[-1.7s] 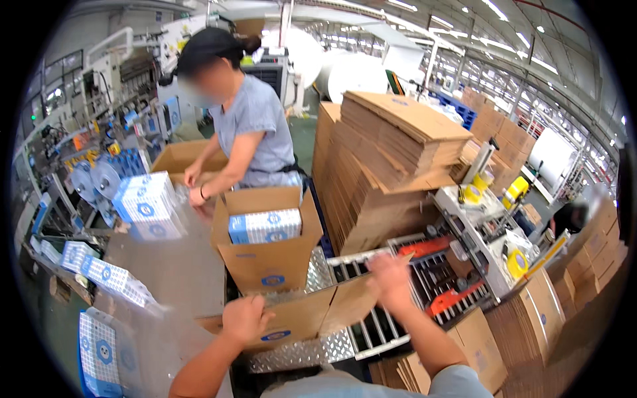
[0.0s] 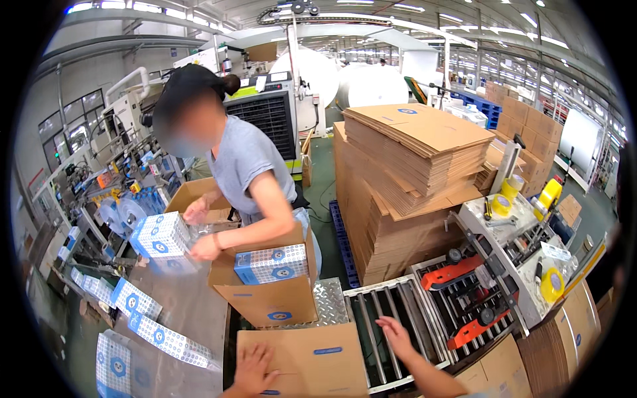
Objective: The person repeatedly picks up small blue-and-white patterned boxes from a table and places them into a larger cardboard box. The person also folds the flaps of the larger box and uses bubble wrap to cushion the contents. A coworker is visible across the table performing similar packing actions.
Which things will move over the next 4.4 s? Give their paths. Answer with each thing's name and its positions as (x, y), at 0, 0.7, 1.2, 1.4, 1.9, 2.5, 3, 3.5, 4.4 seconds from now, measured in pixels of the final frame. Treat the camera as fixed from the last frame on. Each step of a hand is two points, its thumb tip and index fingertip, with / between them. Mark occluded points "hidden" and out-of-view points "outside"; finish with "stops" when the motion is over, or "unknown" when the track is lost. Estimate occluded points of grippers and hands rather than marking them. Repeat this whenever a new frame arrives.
brown cardboard carton with blue logos: (299, 360) (354, 349) (355, 360) (357, 361) (304, 365) (263, 366) stops
blue-and-white patterned tissue pack: hidden hidden hidden (132, 308) (132, 308) (152, 326) (191, 325) (382, 243) (295, 380)
blue-and-white patterned tissue pack: hidden hidden hidden (99, 286) (99, 286) (122, 292) (143, 311) (205, 312) hidden
left hand: (284, 372)/(275, 351) (273, 353)/(277, 347) (305, 375)/(288, 360) (309, 383)/(307, 377) (144, 357)/(142, 355) (147, 303)/(138, 278) (153, 313)/(148, 307) (224, 357)/(219, 335) outside
right hand: (381, 330)/(376, 323) (352, 382)/(341, 366) (420, 334)/(412, 317) (427, 326)/(426, 309) (354, 357)/(362, 354) (183, 340)/(171, 307) (215, 324)/(221, 309) (402, 278)/(426, 250) (299, 370)/(302, 365)

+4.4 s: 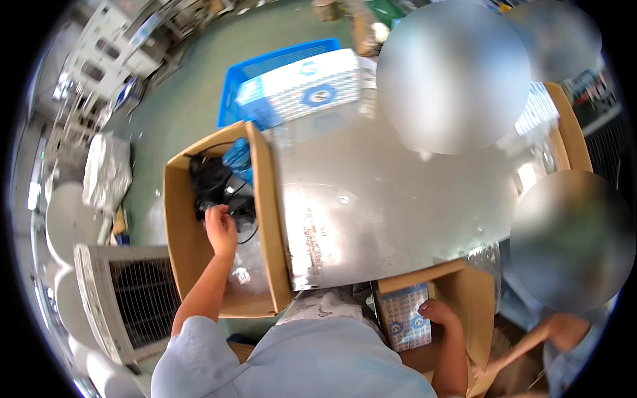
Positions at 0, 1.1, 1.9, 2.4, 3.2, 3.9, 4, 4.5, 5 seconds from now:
blue-and-white patterned tissue pack: hidden (438, 149) (438, 149) (438, 149) (438, 149) (446, 195) (444, 206) (507, 347) outside
blue-and-white patterned tissue pack: hidden (390, 30) (390, 30) (390, 30) (390, 30) (438, 97) (435, 108) (465, 218) (383, 339)
small clear plastic adhesive hook: hidden (347, 204) (389, 238) (362, 217) hidden hidden hidden hidden hidden
small clear plastic adhesive hook: hidden (367, 245) (367, 245) (343, 235) hidden hidden hidden hidden hidden
small clear plastic adhesive hooks: hidden (267, 263) (296, 223) (299, 188) (344, 199) stops
left hand: (229, 218)/(229, 211) (269, 256)/(266, 253) (294, 212)/(295, 208) (300, 190)/(293, 170) (295, 169)/(298, 157) (432, 121)/(464, 97) (422, 115)/(451, 92) (468, 180)/(464, 199) (396, 341)/(404, 336)
right hand: (418, 314)/(421, 309) (385, 274)/(384, 269) (395, 247)/(393, 239) (375, 233)/(372, 225) (399, 321)/(403, 321) (433, 214)/(464, 180) (443, 235)/(481, 197) (465, 385)/(503, 384) outside

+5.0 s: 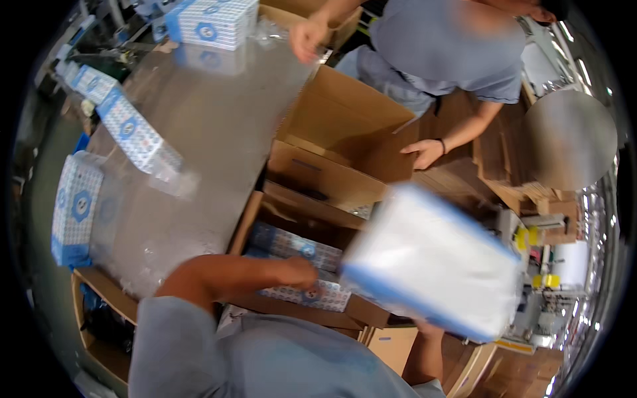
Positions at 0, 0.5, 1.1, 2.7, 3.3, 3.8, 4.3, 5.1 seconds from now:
brown cardboard carton with blue logos: (304, 259) (304, 259) (304, 259) (304, 259) (306, 259) (394, 254) (447, 254) (469, 264)
blue-and-white patterned tissue pack: (433, 261) (296, 227) hidden hidden hidden hidden hidden hidden
blue-and-white patterned tissue pack: (134, 134) (134, 134) (139, 165) (301, 245) (305, 226) (305, 226) (305, 226) hidden
blue-and-white patterned tissue pack: (94, 85) (94, 85) (148, 93) hidden (296, 257) (296, 257) (296, 257) hidden
left hand: (306, 285)/(310, 275) (266, 248)/(274, 234) (140, 105)/(147, 65) (283, 268)/(301, 245) (254, 252)/(251, 222) (307, 238)/(295, 225) (414, 271)/(418, 237) (435, 252)/(429, 230)
right hand: (413, 305)/(427, 271) (299, 230)/(286, 215) (180, 204)/(164, 153) (375, 265)/(376, 235) (364, 260)/(389, 234) (435, 274)/(442, 265) (444, 252)/(442, 250) (451, 267)/(459, 255)

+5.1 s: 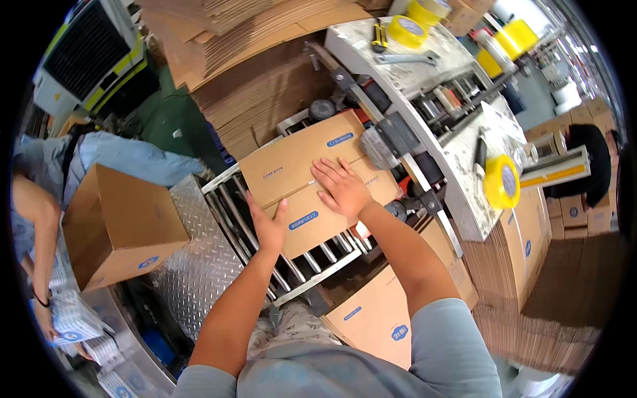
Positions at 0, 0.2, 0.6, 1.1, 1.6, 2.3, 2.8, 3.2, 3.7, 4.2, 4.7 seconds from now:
brown cardboard carton with blue logos: (317, 184) (348, 180) (348, 180) (348, 180) (348, 180) hidden hidden hidden hidden hidden hidden
brown cardboard carton with blue logos: (388, 313) (388, 313) (409, 308) outside (122, 379) (134, 369) (187, 362) (192, 355) (175, 323) (175, 345) (221, 297)
left hand: (282, 203)/(250, 191) (281, 236)/(263, 220) (227, 315)/(215, 302) (216, 325)/(195, 299) (129, 356)/(120, 351) (110, 333)/(122, 338) outside/(222, 379) (197, 342)/(174, 325) (135, 355)/(124, 340) (156, 329)/(133, 312) (197, 320)/(189, 309)
right hand: (322, 193)/(318, 169) (340, 246)/(345, 227) (333, 331)/(335, 311) outside (190, 348)/(156, 340) (191, 386)/(206, 377) (191, 325)/(190, 321) (206, 339)/(189, 316) (268, 257)/(267, 257) (172, 357)/(159, 343) (263, 265)/(252, 234)

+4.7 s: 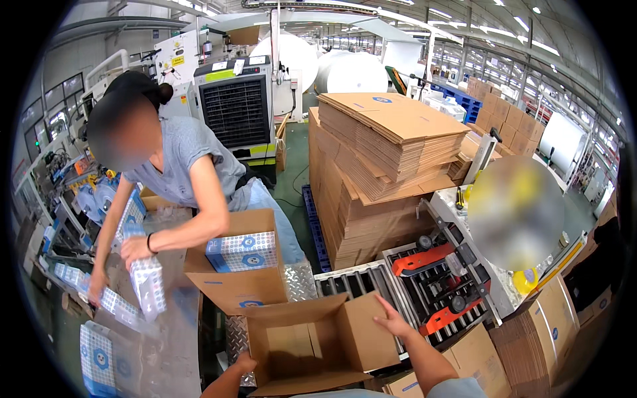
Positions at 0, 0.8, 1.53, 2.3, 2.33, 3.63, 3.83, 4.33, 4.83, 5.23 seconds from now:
brown cardboard carton with blue logos: (314, 343) (275, 340) (248, 349) stops
blue-and-white patterned tissue pack: hidden (110, 300) (140, 308) (162, 272) (174, 268) (263, 360) stops
blue-and-white patterned tissue pack: hidden hidden (101, 288) (140, 304) (144, 304) hidden hidden hidden hidden hidden
small clear plastic adhesive hooks: hidden hidden outside outside outside outside outside (210, 394) (316, 369) hidden
left hand: (257, 363)/(252, 353) (147, 350)/(148, 358) (102, 288)/(99, 269) (129, 307)/(139, 309) (129, 308)/(143, 309) outside (162, 397)/(149, 391) (146, 383)/(149, 386) (276, 369)/(272, 371) (270, 386)/(269, 381)
right hand: (370, 320)/(371, 298) (324, 349)/(319, 344) (157, 324)/(140, 294) (203, 301)/(189, 271) (214, 298)/(203, 266) (204, 366)/(207, 362) (156, 386)/(151, 385) (190, 389)/(186, 390) (306, 372)/(299, 368) (276, 380)/(276, 368)

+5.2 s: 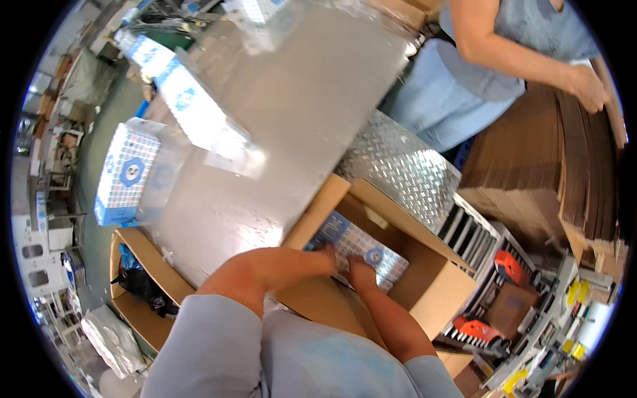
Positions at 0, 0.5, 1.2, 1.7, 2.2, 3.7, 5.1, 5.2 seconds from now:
blue-and-white patterned tissue pack: (199, 111) (199, 111) (240, 166) (506, 215) (406, 270) hidden hidden hidden
blue-and-white patterned tissue pack: (147, 55) (147, 55) (214, 88) (265, 148) (361, 291) (354, 279) stops
blue-and-white patterned tissue pack: hidden (182, 79) (182, 79) (182, 79) (182, 79) (256, 173) (380, 261) (407, 242)
blue-and-white patterned tissue pack: hidden hidden hidden (131, 44) (131, 44) (242, 74) (350, 233) (356, 243)
left hand: (326, 269)/(328, 260) (275, 274)/(295, 279) (224, 102)/(229, 61) (236, 122)/(266, 124) (367, 288)/(388, 269) (230, 80)/(221, 51) (329, 252)/(354, 236) (337, 251)/(359, 235)
right hand: (341, 273)/(352, 261) (292, 185)/(299, 167) (289, 200)/(296, 133) (492, 282)/(523, 247) (434, 318)/(458, 293) (241, 197)/(222, 149) (416, 316)/(456, 303) (400, 273)/(408, 240)

